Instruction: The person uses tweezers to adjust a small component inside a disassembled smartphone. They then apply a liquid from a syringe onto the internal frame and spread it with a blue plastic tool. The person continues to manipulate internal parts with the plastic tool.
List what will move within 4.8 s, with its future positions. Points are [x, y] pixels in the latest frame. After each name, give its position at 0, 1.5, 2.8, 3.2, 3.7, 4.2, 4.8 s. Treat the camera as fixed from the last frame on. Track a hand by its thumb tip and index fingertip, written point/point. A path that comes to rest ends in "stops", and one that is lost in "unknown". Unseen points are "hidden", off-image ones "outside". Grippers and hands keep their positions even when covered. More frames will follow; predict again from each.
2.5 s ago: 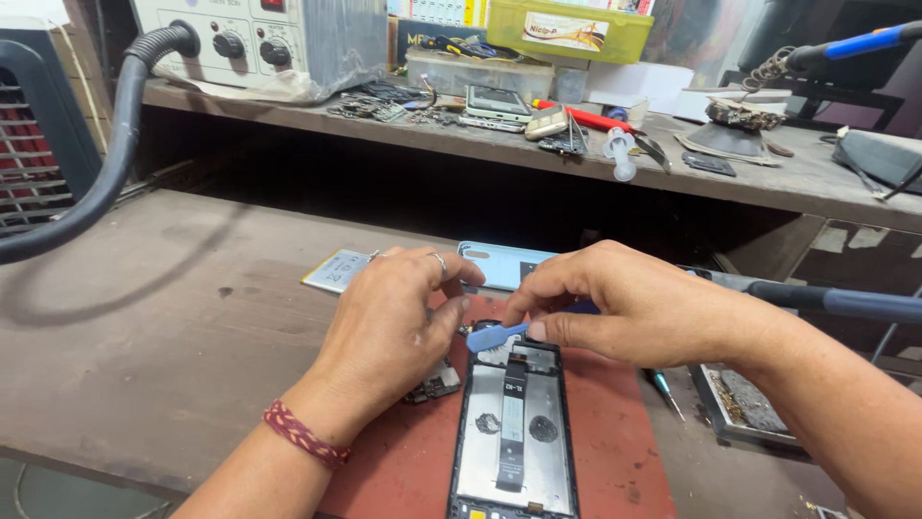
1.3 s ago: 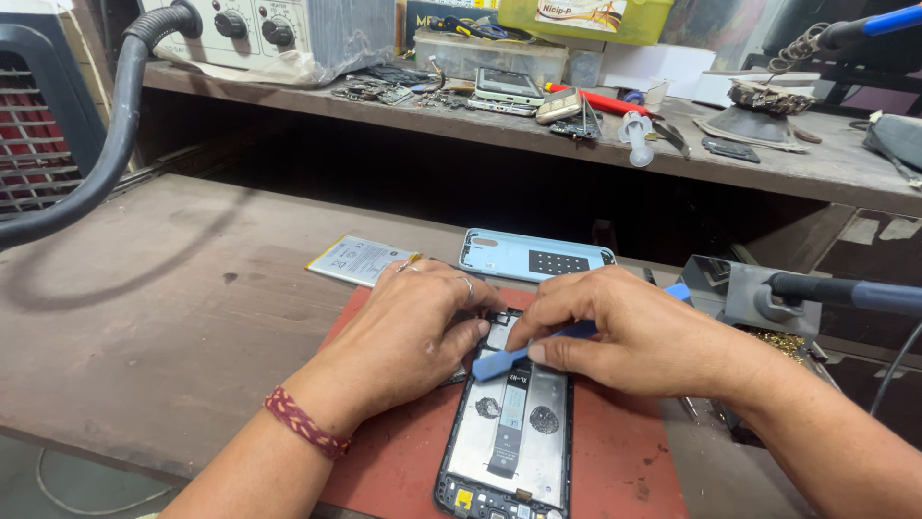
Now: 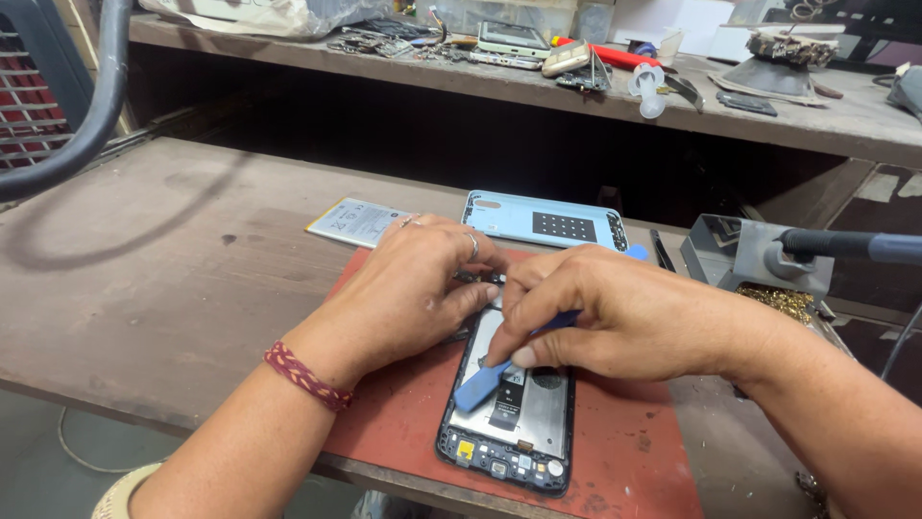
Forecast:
blue plastic pry tool: [549, 327] [551, 336] [549, 336] [540, 346] [536, 344] [555, 339] [541, 335]
left hand: [490, 292]/[497, 269] [494, 297]/[502, 275] [501, 313]/[506, 269] [498, 309]/[503, 265] [501, 310]/[508, 247] [511, 353]/[535, 254] [506, 358]/[533, 249]
right hand: [528, 369]/[486, 361] [528, 384]/[496, 379] [516, 386]/[491, 384] [510, 401]/[484, 395] [507, 400]/[480, 390] [534, 388]/[507, 387] [519, 385]/[491, 377]

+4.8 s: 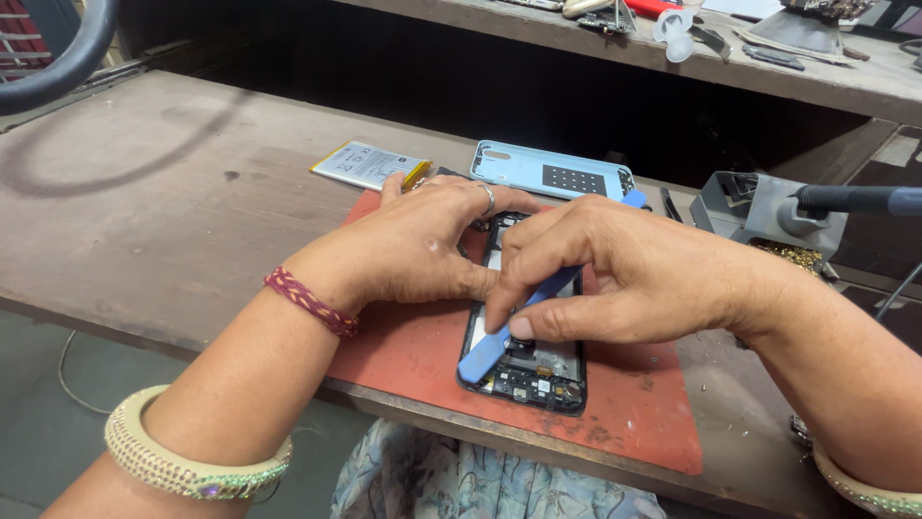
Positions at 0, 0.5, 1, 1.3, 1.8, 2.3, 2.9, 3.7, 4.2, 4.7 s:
blue plastic pry tool: [550, 287] [568, 293] [582, 293] [584, 294] [534, 283] [537, 292] [527, 287] [579, 299] [562, 299] [559, 300]
left hand: [510, 313]/[541, 203] [515, 309]/[545, 210] [515, 310]/[537, 215] [515, 310]/[537, 219] [512, 315]/[531, 217] [513, 314]/[530, 216] [504, 309]/[526, 225] [510, 312]/[528, 223] [515, 313]/[537, 219] [514, 314]/[541, 217]
right hand: [526, 336]/[496, 329] [534, 341]/[510, 344] [546, 354]/[512, 356] [548, 350]/[518, 353] [510, 332]/[470, 340] [524, 372]/[488, 390] [500, 370]/[469, 371] [554, 360]/[532, 360] [532, 347]/[506, 344] [532, 345]/[490, 346]

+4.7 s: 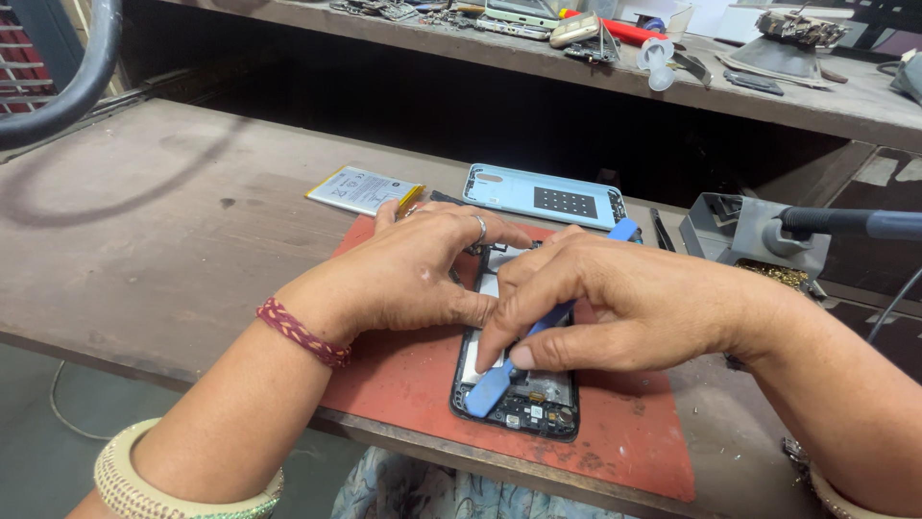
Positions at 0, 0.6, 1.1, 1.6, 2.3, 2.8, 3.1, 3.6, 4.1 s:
blue plastic pry tool: [549, 320] [572, 320] [548, 311] [545, 320] [565, 298] [553, 317] [555, 314] [550, 344] [558, 373]
left hand: [508, 333]/[533, 239] [507, 328]/[520, 245] [496, 337]/[522, 242] [503, 325]/[519, 245] [502, 333]/[514, 239] [502, 330]/[517, 243] [501, 333]/[523, 242] [504, 332]/[520, 250] [505, 329]/[511, 250]
right hand: [524, 364]/[484, 366] [538, 373]/[492, 379] [510, 356]/[462, 353] [513, 369]/[467, 366] [535, 348]/[491, 345] [508, 372]/[467, 362] [510, 365]/[465, 356] [528, 365]/[473, 326] [535, 400]/[474, 377]

